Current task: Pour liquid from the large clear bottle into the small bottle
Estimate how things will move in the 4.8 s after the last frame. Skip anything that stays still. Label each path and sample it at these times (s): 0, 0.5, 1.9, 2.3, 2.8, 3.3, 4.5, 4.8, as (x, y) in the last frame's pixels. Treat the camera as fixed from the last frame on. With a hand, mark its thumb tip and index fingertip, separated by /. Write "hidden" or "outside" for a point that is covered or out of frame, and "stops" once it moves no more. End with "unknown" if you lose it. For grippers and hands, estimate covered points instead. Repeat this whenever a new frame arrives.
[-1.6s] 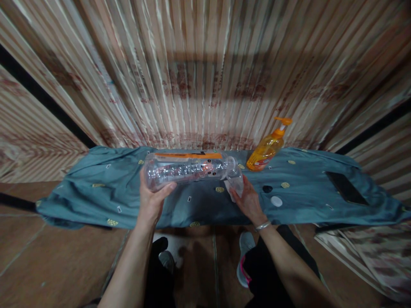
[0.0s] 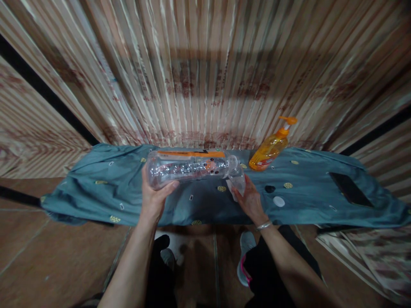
left hand: (180, 181)/(156, 159) (180, 181)/(158, 159) (173, 179)/(157, 157) (173, 176)/(157, 155) (170, 175)/(157, 153) (172, 176)/(158, 153) (169, 173)/(156, 151) (167, 173)/(157, 153)

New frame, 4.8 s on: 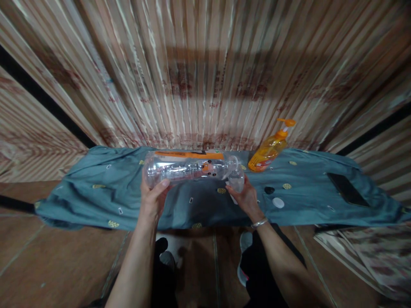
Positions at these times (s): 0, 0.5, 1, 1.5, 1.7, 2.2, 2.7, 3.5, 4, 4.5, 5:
left hand: (167, 177)/(156, 156) (170, 177)/(153, 151) (171, 177)/(153, 152) (172, 176)/(156, 154) (173, 177)/(156, 154) (171, 178)/(159, 160) (172, 177)/(157, 154) stops

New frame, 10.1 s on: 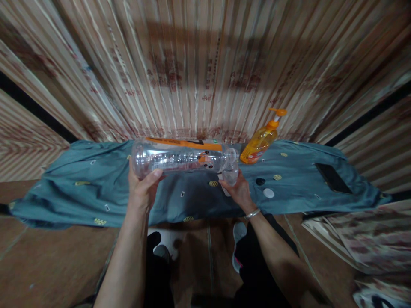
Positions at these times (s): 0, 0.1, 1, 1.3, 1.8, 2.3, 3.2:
left hand: (163, 168)/(147, 145) (162, 168)/(147, 145) (161, 168)/(143, 145) (160, 170)/(144, 148) (160, 171)/(144, 152) (163, 174)/(145, 156) (163, 177)/(144, 154)
right hand: (219, 179)/(227, 166) (219, 180)/(226, 166) (219, 179)/(227, 167) (218, 178)/(227, 167) (218, 178)/(227, 169) (218, 179)/(229, 169) (221, 181)/(235, 162)

